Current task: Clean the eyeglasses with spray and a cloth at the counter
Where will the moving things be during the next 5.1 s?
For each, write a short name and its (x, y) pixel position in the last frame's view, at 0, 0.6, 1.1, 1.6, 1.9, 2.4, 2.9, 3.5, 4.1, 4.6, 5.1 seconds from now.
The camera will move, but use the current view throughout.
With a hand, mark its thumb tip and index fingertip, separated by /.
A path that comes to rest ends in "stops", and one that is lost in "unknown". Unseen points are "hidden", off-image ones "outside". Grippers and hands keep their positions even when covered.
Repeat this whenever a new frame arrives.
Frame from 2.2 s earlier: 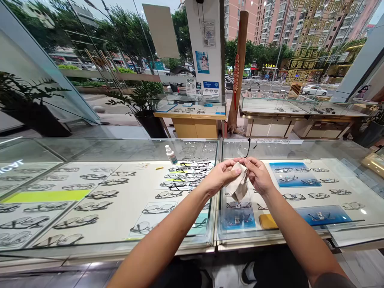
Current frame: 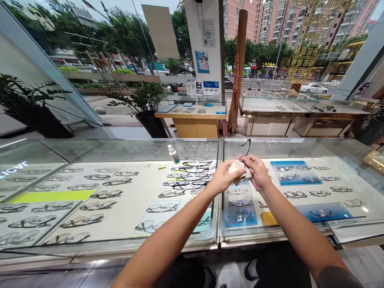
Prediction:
beige cleaning cloth: (239, 170) (239, 169) (239, 170) (235, 162) (234, 160) (232, 163) (232, 164) (248, 187) stops
black half-rim eyeglasses: (245, 160) (246, 160) (247, 162) (252, 160) (241, 165) (237, 170) (234, 173) (252, 159) (249, 164) (213, 103) (216, 100)
left hand: (248, 170)/(243, 169) (249, 171)/(246, 168) (241, 160)/(239, 171) (229, 151)/(235, 160) (230, 151)/(231, 163) (235, 155)/(231, 162) (232, 153)/(231, 164) (242, 165)/(233, 143) (244, 168)/(240, 142) (209, 109)/(182, 78) (210, 110)/(177, 87)
right hand: (244, 157)/(243, 161) (246, 156)/(244, 159) (248, 154)/(247, 157) (252, 153)/(252, 158) (241, 165)/(242, 170) (236, 170)/(234, 173) (232, 173)/(229, 176) (254, 158)/(255, 163) (252, 167)/(253, 171) (275, 85)/(264, 90) (237, 121)/(251, 89)

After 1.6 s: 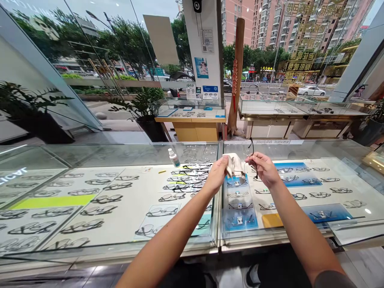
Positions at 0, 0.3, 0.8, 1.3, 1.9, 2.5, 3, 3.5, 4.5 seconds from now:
beige cleaning cloth: (234, 164) (233, 162) (231, 165) (231, 166) (247, 189) stops
black half-rim eyeglasses: (251, 162) (241, 167) (237, 172) (234, 175) (251, 161) (247, 166) (213, 108) (215, 105) (223, 105)
left hand: (228, 154)/(234, 162) (229, 154)/(230, 165) (234, 157)/(231, 164) (231, 155)/(231, 166) (241, 168)/(232, 145) (243, 170)/(239, 144) (208, 114)/(183, 86) (210, 115)/(178, 94) (208, 114)/(195, 95)
right hand: (251, 156)/(251, 160) (240, 168)/(242, 172) (236, 172)/(234, 175) (231, 176)/(228, 178) (253, 160)/(254, 165) (250, 169)/(252, 173) (270, 91)/(261, 95) (236, 124)/(248, 94) (242, 118)/(249, 101)

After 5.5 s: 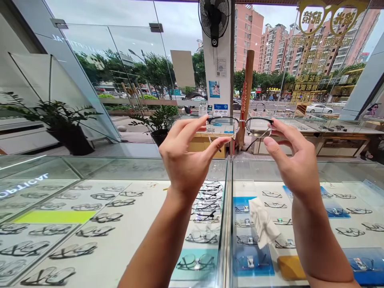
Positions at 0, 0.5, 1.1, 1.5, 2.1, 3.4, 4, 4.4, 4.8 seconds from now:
black half-rim eyeglasses: (240, 126) (242, 125) (230, 123) (234, 126) (238, 129) (239, 132) (240, 146) (251, 130) (221, 155)
left hand: (229, 139)/(212, 116) (227, 136)/(213, 116) (223, 134)/(196, 107) (228, 139)/(198, 110) (232, 139)/(206, 112) (231, 138)/(208, 115) (235, 138)/(243, 141) (225, 127)/(231, 139) (173, 155)/(172, 158)
right hand: (264, 138)/(267, 118) (269, 139)/(272, 115) (256, 143)/(260, 113) (274, 129)/(265, 121) (273, 129)/(269, 125) (272, 128)/(267, 130) (241, 154)/(237, 137) (248, 148)/(249, 138) (230, 172)/(233, 175)

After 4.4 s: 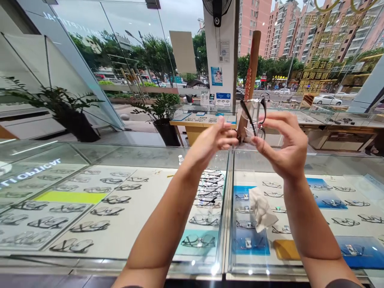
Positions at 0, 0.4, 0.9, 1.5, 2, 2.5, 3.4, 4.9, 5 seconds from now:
black half-rim eyeglasses: (254, 118) (220, 145) (192, 217) (190, 218) (185, 223) (200, 225) stops
black round-rim eyeglasses: hidden (198, 199) (198, 199) (198, 199) (202, 194) (203, 181) (242, 142) (243, 136) (240, 135)
left hand: (226, 115)/(232, 128) (175, 144)/(174, 146) (196, 169)/(189, 175) (200, 197)/(203, 196) (199, 198)/(202, 199) (201, 184)/(197, 184) (247, 139)/(239, 145) (249, 142)/(243, 141) (247, 141)/(240, 140)
right hand: (250, 137)/(251, 127) (231, 160)/(234, 164) (199, 217)/(203, 221) (193, 218)/(201, 220) (192, 216)/(197, 217) (231, 183)/(245, 195) (250, 148)/(252, 156) (269, 137)/(271, 110) (268, 139)/(265, 115)

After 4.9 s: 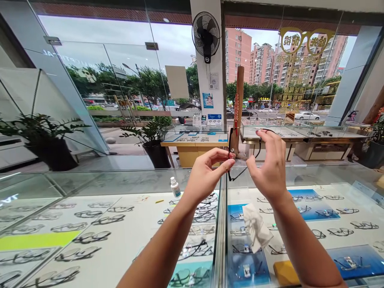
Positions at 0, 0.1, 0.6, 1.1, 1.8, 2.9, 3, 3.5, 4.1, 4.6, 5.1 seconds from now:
black round-rim eyeglasses: (232, 154) (229, 153) (228, 153) (231, 156) (237, 156) (233, 198) (233, 200) (228, 205) (238, 196) (242, 192) (243, 188)
small white spray bottle: (175, 187) (175, 187) (175, 187) (175, 187) (176, 185) (205, 193) (204, 195) (212, 198) (221, 205) (191, 178) (165, 187)
left hand: (237, 160)/(232, 159) (235, 159)/(230, 158) (234, 159)/(226, 157) (241, 166)/(220, 159) (182, 187)/(177, 182) (197, 174)/(208, 201) (197, 175)/(208, 203) (219, 186)/(214, 205) (235, 200)/(218, 209) (197, 174)/(197, 180) (176, 189)/(170, 187)
right hand: (254, 154)/(253, 132) (254, 155)/(249, 136) (235, 161)/(233, 152) (226, 159)/(226, 157) (233, 154)/(237, 159) (232, 196)/(233, 201) (231, 198)/(231, 202) (227, 204)/(228, 209) (236, 191)/(235, 196) (240, 186)/(240, 190) (243, 183)/(244, 186)

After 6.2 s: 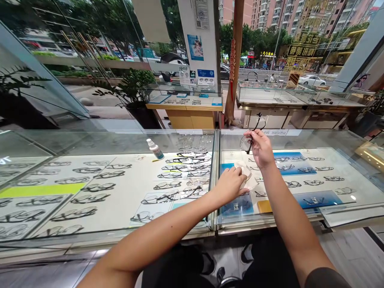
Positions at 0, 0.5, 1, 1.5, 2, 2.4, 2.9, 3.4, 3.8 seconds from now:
beige cleaning cloth: (247, 177) (244, 175) (225, 160) (221, 157) (222, 159) stops
black round-rim eyeglasses: (251, 136) (249, 137) (244, 141) (234, 147) (233, 148) stops
left hand: (248, 190)/(245, 180) (244, 189)/(239, 188) (217, 150)/(218, 149) (220, 153)/(218, 153) (221, 152)/(217, 157) (231, 155)/(226, 157) (231, 160)/(226, 159) (233, 160)/(232, 162) (234, 162)/(232, 160)
right hand: (251, 130)/(251, 135) (248, 131)/(247, 135) (242, 137)/(243, 140) (231, 143)/(233, 147) (230, 144)/(232, 148) stops

